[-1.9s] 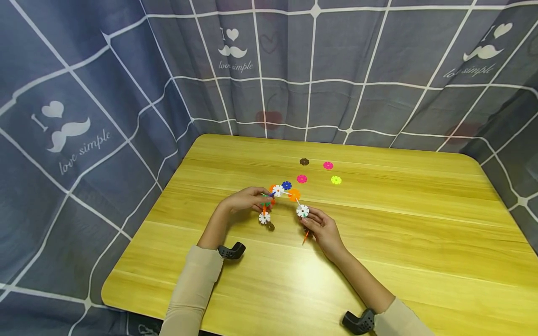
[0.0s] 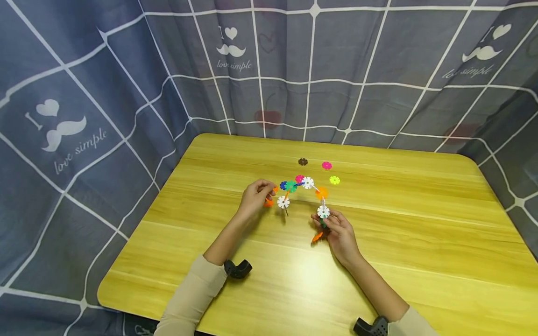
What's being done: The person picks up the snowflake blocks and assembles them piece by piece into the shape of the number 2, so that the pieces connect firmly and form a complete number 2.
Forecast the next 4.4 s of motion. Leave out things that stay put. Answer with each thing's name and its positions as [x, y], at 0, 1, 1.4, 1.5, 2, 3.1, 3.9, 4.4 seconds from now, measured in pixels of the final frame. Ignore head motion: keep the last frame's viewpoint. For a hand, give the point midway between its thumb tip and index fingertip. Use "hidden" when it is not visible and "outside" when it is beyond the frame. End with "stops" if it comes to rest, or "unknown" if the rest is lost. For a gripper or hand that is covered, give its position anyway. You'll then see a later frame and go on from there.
multicolored snowflake block chain: [313, 188] [298, 210] [297, 215] [296, 217] [280, 209] [288, 230] stops
left hand: [275, 188] [290, 204] [294, 208] [297, 212] [286, 210] [292, 229] [287, 225] [292, 225]
right hand: [323, 216] [310, 224] [308, 226] [306, 227] [301, 233] [300, 237] [304, 231] [303, 235]

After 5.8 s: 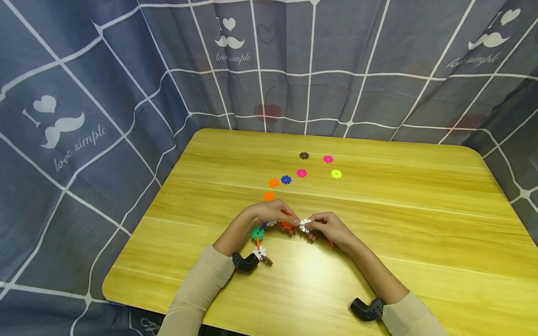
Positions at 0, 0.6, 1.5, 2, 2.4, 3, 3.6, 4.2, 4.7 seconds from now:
multicolored snowflake block chain: [286, 225] [281, 226] [263, 212] [277, 216] [276, 217] [278, 218] [278, 218] [282, 214] [286, 222]
left hand: [296, 227] [297, 226] [282, 206] [292, 209] [292, 211] [293, 214] [294, 209] [284, 213] [288, 220]
right hand: [303, 229] [301, 228] [313, 218] [302, 217] [304, 217] [305, 217] [303, 213] [297, 215] [293, 227]

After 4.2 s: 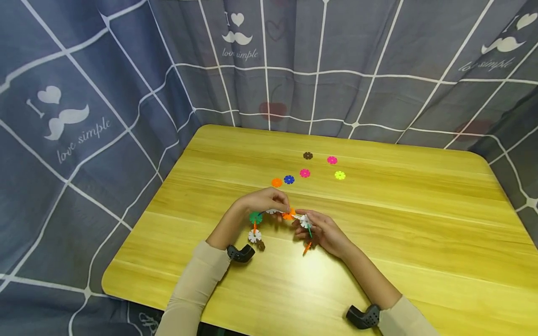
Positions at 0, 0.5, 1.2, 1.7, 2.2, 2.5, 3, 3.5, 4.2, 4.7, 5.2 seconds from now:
right hand: [301, 215] [297, 228] [294, 219] [298, 218] [297, 218] [297, 218] [298, 218] [302, 219] [300, 219] [305, 211] [301, 217]

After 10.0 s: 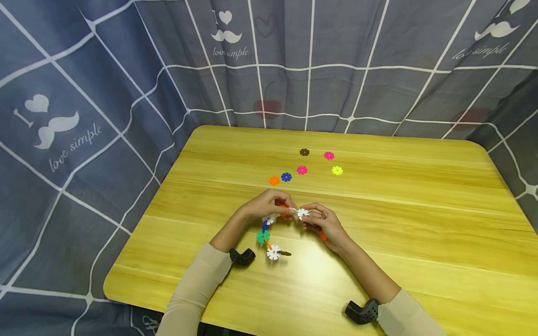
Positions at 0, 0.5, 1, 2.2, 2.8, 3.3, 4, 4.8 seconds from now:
multicolored snowflake block chain: [283, 208] [286, 212] [285, 208] [286, 206] [288, 206] [271, 205] [283, 221] [281, 222]
left hand: [290, 214] [290, 217] [292, 215] [294, 217] [287, 208] [276, 208] [282, 221] [282, 223]
right hand: [300, 215] [303, 217] [303, 216] [302, 217] [299, 213] [295, 221] [293, 226] [292, 228]

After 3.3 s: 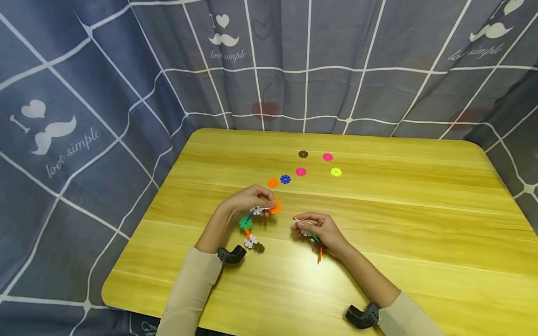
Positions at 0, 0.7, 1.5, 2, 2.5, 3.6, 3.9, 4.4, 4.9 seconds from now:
multicolored snowflake block chain: [271, 207] [282, 223] [281, 224] [283, 226] [285, 219] [315, 194] [312, 205] stops
left hand: [275, 210] [281, 224] [282, 225] [285, 226] [287, 216] [302, 187] [310, 202] stops
right hand: [295, 223] [292, 228] [292, 231] [291, 231] [295, 225] [329, 204] [322, 210] [323, 207] [319, 206]

